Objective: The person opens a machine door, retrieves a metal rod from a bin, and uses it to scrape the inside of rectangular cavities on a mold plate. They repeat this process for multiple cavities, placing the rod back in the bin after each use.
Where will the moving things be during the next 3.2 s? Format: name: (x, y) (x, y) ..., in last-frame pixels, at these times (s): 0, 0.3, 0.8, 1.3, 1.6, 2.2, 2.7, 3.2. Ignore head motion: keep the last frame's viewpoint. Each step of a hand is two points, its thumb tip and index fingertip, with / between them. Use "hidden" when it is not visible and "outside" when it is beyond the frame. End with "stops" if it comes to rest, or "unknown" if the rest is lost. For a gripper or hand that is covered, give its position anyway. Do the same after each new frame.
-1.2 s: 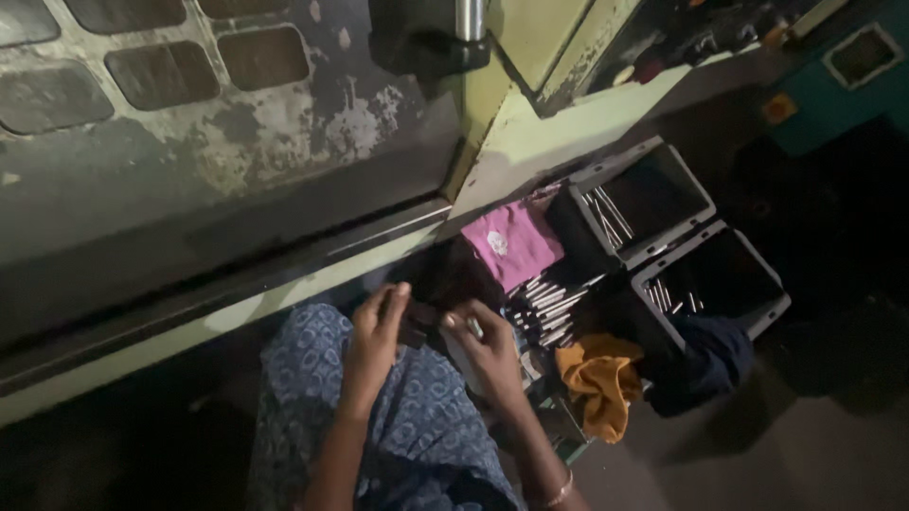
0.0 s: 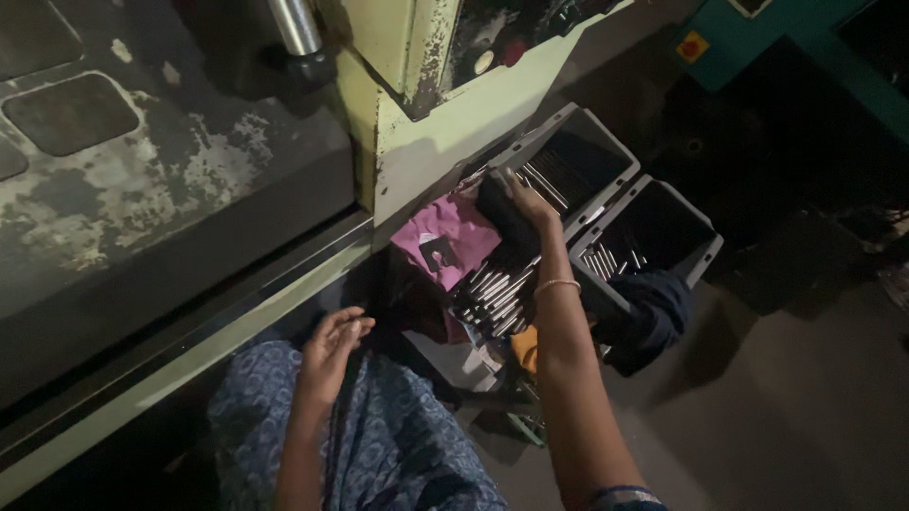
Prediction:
shiny metal rod: hidden hidden hidden (463, 272) (404, 289) (352, 323) (326, 307) (139, 92)
left hand: (355, 324)/(360, 311) (370, 321)/(377, 309) (385, 319)/(392, 307) (390, 320)/(395, 302) (336, 321)/(343, 290) (296, 354)/(313, 307) (146, 323)/(212, 317) outside
right hand: (505, 164)/(509, 187) (525, 195)/(530, 195) (498, 286)/(487, 277) (459, 291)/(459, 264) (420, 292)/(426, 269) (388, 310)/(373, 307) (336, 280)/(287, 303) (93, 69)/(67, 21)

